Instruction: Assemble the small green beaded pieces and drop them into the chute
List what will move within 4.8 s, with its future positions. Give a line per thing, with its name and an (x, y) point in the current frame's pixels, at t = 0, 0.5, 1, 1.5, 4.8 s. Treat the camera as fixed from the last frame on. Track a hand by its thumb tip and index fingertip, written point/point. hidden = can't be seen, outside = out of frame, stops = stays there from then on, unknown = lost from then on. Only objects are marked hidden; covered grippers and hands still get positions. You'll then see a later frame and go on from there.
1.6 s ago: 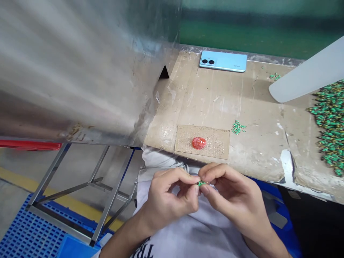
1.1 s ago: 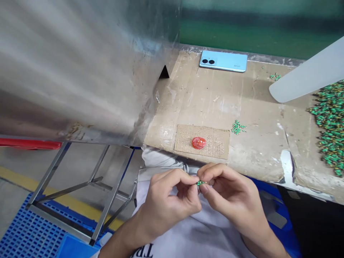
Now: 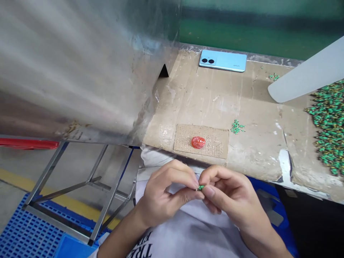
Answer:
left hand: (206, 196)/(199, 191) (207, 200)/(195, 195) (208, 201)/(198, 198) (208, 204)/(195, 195) unknown
right hand: (201, 188)/(200, 190) (200, 199)/(204, 197) (202, 199)/(205, 199) (202, 200)/(205, 200) (237, 129)/(237, 130)

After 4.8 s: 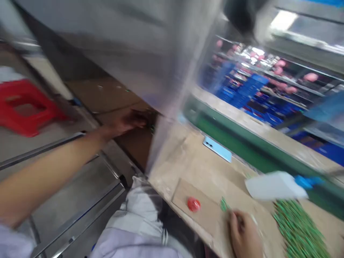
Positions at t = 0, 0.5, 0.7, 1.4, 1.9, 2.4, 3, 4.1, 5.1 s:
handful of green and gold beaded pieces: hidden (123, 117) (120, 123) (182, 234) (180, 220) (174, 211) (173, 211) (173, 218) (172, 218)
small green beaded piece: hidden hidden hidden hidden (199, 225) (190, 218) (187, 216) (186, 223) (185, 222)
thin pin with a green bead: hidden hidden hidden hidden (208, 223) (210, 204) (203, 204) (219, 220) (215, 209)

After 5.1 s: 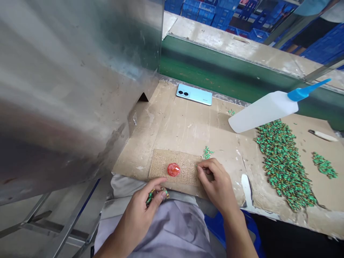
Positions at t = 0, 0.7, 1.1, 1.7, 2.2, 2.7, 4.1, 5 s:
handful of green and gold beaded pieces: (150, 197) (150, 197) (148, 200) (147, 226) (147, 229) (147, 228) (144, 237) (145, 229)
small green beaded piece: (165, 193) (165, 192) (167, 196) (171, 223) (172, 228) (172, 227) (171, 228) (168, 224)
left hand: (162, 190)/(166, 182) (162, 191)/(165, 181) (166, 194)/(167, 192) (174, 225)/(169, 218) (176, 231)/(174, 232) (173, 228)/(174, 232) (164, 230)/(172, 229) (162, 225)/(166, 231)
right hand: (200, 168)/(199, 171) (202, 166)/(200, 169) (205, 169)/(204, 172) (174, 217)/(176, 228) (175, 221)/(178, 237) (173, 221)/(179, 237) (179, 233)/(172, 239) (170, 229)/(170, 231)

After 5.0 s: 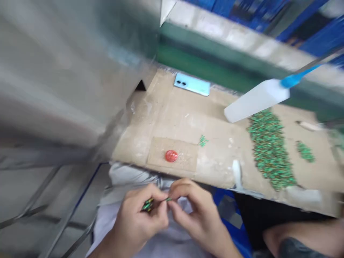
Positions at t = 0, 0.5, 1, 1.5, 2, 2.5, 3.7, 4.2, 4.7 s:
handful of green and gold beaded pieces: (147, 205) (151, 182) (150, 193) (160, 182) (157, 189) (156, 176) (155, 177) (155, 176) (151, 182)
thin pin with a green bead: hidden hidden hidden hidden (173, 185) (179, 154) (194, 150) (195, 148) (186, 176)
left hand: (162, 201)/(166, 206) (160, 182)/(162, 174) (156, 174)/(164, 186) (171, 177)/(176, 184) (171, 182)/(173, 198) (163, 175)/(167, 172) (164, 173)/(166, 166) (164, 174)/(166, 166) (165, 183)/(166, 182)
right hand: (170, 203)/(170, 204) (260, 137)/(261, 137) (209, 138)/(210, 141) (195, 166)/(195, 169) (177, 186)/(173, 189) (183, 156)/(179, 158) (197, 151)/(196, 155) (196, 149)/(196, 153) (189, 178)/(187, 180)

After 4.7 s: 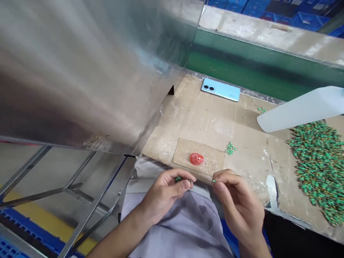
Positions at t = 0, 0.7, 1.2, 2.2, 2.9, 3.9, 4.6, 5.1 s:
handful of green and gold beaded pieces: (178, 179) (175, 177) (171, 176) hidden hidden hidden (173, 189) (175, 187)
small green beaded piece: hidden (190, 180) (189, 179) (193, 191) (194, 197) (196, 197) (190, 195) (189, 190)
thin pin with a green bead: (213, 181) (194, 180) hidden hidden hidden hidden hidden hidden
left hand: (194, 183)/(193, 182) (190, 179)/(189, 176) (190, 178)/(185, 176) (193, 191)/(193, 191) (196, 198)/(193, 199) (194, 202)/(198, 197) (188, 199)/(187, 199) (193, 195)/(185, 194)
right hand: (217, 183)/(214, 184) (197, 181)/(196, 184) (196, 182)/(194, 183) (193, 186)/(193, 193) (195, 194)/(195, 202) (202, 201)/(196, 200) (198, 202)/(190, 203) (195, 196)/(193, 199)

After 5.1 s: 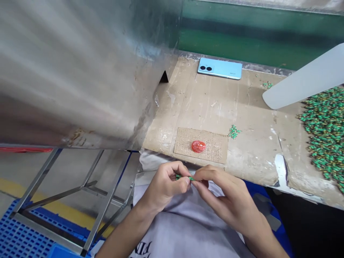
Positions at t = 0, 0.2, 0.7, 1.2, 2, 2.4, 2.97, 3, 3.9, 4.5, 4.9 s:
handful of green and gold beaded pieces: (177, 176) (178, 179) (182, 173) (185, 168) (188, 172) (189, 174) (187, 174) (187, 174) (184, 175) hidden hidden
thin pin with a green bead: hidden hidden hidden hidden hidden hidden (209, 168) (205, 170) (199, 175) (204, 145) (203, 145)
left hand: (195, 183)/(188, 182) (198, 186)/(196, 179) (197, 183)/(195, 181) (186, 167)/(185, 160) (188, 168)/(193, 166) (188, 174)/(190, 165) (195, 168)/(198, 173) (197, 169)/(200, 173) (198, 172)/(198, 179) (195, 168)/(198, 175) (193, 166)/(198, 162)
right hand: (197, 183)/(195, 186) (198, 181)/(199, 183) (198, 179)/(199, 183) (332, 142)/(336, 140) (242, 132)/(242, 134) (240, 132)/(240, 136) (217, 167)/(214, 165) (213, 169)/(210, 167) (203, 176)/(202, 181) (208, 146)/(204, 148) (209, 146)/(204, 149)

